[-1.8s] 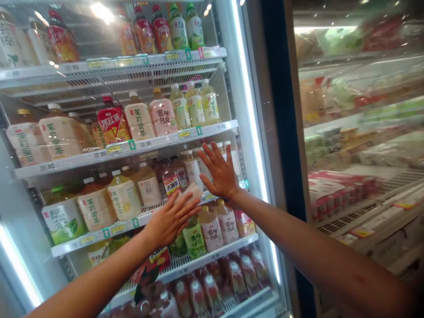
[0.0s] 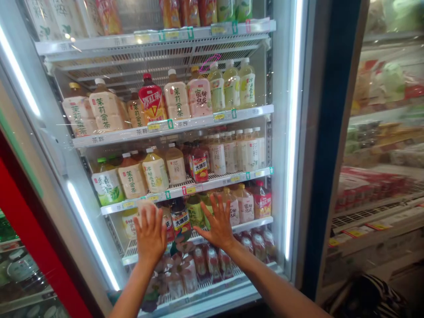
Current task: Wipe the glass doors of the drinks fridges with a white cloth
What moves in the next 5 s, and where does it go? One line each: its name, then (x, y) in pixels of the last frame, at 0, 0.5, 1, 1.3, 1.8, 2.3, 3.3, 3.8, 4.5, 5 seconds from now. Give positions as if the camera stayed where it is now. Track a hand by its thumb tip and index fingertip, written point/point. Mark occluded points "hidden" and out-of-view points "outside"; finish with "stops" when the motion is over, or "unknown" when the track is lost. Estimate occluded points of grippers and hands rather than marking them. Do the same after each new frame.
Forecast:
white cloth: (148, 213) (191, 197) (242, 208) (248, 136) (151, 120) (90, 161) (154, 138) (197, 126) (206, 71) (131, 64)
left hand: (166, 225)/(161, 210) (195, 216)/(202, 200) (239, 220)/(256, 207) (250, 171)/(262, 152) (171, 157)/(172, 133) (123, 187)/(110, 167) (175, 167)/(172, 145) (210, 156)/(215, 133) (144, 130)/(145, 101) (111, 121)/(103, 94)
right hand: (194, 224)/(201, 202) (227, 212)/(233, 193) (259, 206)/(270, 189) (264, 186)/(278, 168) (244, 190)/(254, 173) (211, 186)/(220, 167) (205, 154)/(203, 131) (236, 155)/(239, 132) (187, 110)/(192, 72) (134, 88)/(117, 61)

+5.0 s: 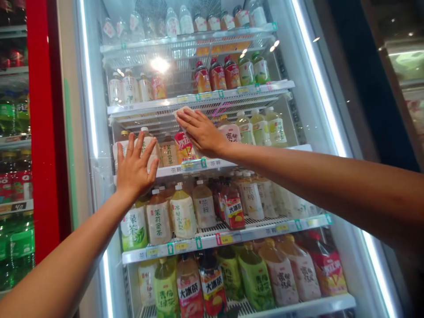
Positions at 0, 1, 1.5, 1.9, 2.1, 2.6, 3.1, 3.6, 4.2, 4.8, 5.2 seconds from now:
white cloth: (184, 116) (220, 183) (241, 227) (256, 210) (264, 180) (331, 187) (299, 192) (236, 200) (172, 245) outside (258, 296)
left hand: (157, 160)/(155, 138) (184, 238)/(187, 215) (224, 244)/(230, 220) (226, 247)/(228, 223) (228, 247)/(229, 223) (228, 248)/(229, 224) (229, 249)/(229, 224) (222, 254)/(223, 230) (160, 271)/(157, 249) outside outside/(247, 317)
right hand: (183, 134)/(173, 114) (216, 226)/(216, 182) (244, 268)/(239, 224) (247, 252)/(248, 213) (239, 216)/(261, 182) (294, 200)/(325, 176) (262, 219)/(284, 189) (224, 241)/(230, 206) (173, 299)/(162, 252) outside outside/(248, 295)

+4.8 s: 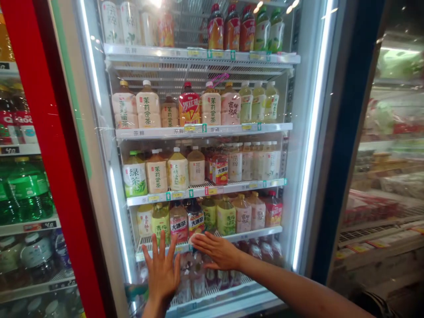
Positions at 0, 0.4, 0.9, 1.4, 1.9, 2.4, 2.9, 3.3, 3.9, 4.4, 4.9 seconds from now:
white cloth: (197, 240) (230, 221) (279, 222) (278, 219) (252, 209) (239, 189) (229, 130) (215, 35) outside outside outside
left hand: (174, 252)/(175, 235) (220, 245)/(224, 229) (259, 234)/(266, 219) (254, 237)/(260, 220) (217, 233)/(224, 215) (197, 224)/(199, 207) (208, 119)/(215, 86) (201, 13)/outside outside outside outside
right hand: (202, 260)/(191, 244) (221, 239)/(225, 220) (261, 227)/(275, 213) (260, 230)/(274, 215) (236, 227)/(249, 207) (223, 207)/(237, 182) (224, 141)/(220, 126) (208, 49)/(205, 24) outside outside outside

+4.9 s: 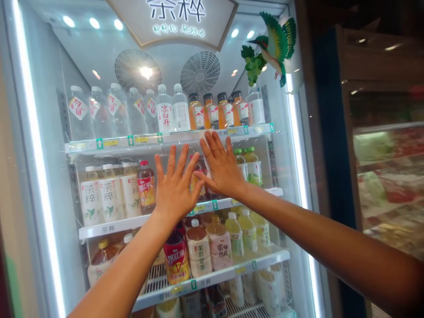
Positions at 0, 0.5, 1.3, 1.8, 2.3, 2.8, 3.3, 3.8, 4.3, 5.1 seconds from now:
white cloth: (211, 140) (235, 162) (237, 150) (218, 176) (203, 201) (206, 212) (197, 202) (220, 225) (255, 211) (316, 211)
left hand: (203, 182)/(200, 155) (205, 187)/(205, 161) (206, 195)/(205, 169) (202, 208)/(203, 183) (182, 239)/(183, 216) (181, 243)/(180, 221) (183, 244)/(180, 221) (186, 248)/(181, 225) (219, 241)/(215, 218) (282, 220)/(284, 200)
right hand: (196, 174)/(205, 140) (217, 194)/(231, 161) (221, 170)/(231, 146) (206, 201)/(212, 179) (185, 232)/(195, 204) (182, 245)/(196, 216) (172, 230)/(189, 198) (197, 244)/(209, 220) (237, 229)/(248, 207) (297, 228)/(306, 204)

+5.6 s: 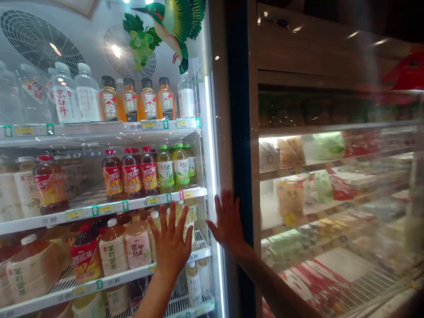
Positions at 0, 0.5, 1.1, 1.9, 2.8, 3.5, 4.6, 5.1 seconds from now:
white cloth: (227, 198) (222, 185) (162, 197) (55, 204) outside outside (111, 119) (171, 105)
left hand: (190, 227)/(187, 207) (190, 227)/(186, 206) (132, 231)/(122, 210) (20, 253)/outside outside outside (102, 153)/(91, 120) (157, 137)/(154, 109)
right hand: (205, 218)/(216, 196) (202, 211)/(213, 188) (144, 224)/(151, 199) (31, 239)/(31, 212) outside outside (109, 153)/(100, 118) (157, 136)/(159, 103)

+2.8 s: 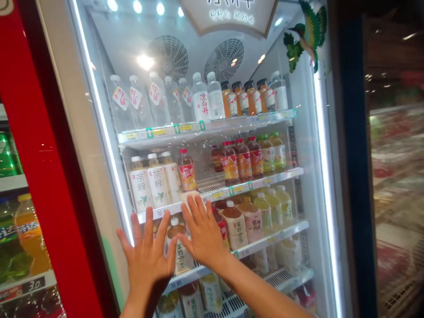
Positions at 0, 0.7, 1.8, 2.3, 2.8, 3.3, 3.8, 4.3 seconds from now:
white cloth: (191, 200) (192, 134) (291, 103) (331, 89) (336, 91) (309, 93) (252, 78) (194, 68)
left hand: (170, 238)/(166, 216) (181, 190)/(176, 163) (300, 127)/(302, 101) (317, 115)/(321, 93) (316, 113)/(319, 92) (289, 120)/(289, 97) (227, 129)/(224, 104) (179, 134)/(173, 103)
right hand: (176, 232)/(182, 202) (180, 171)/(183, 143) (278, 132)/(289, 102) (309, 116)/(323, 88) (316, 120)/(330, 92) (289, 125)/(300, 95) (234, 106)/(239, 75) (178, 103)/(186, 72)

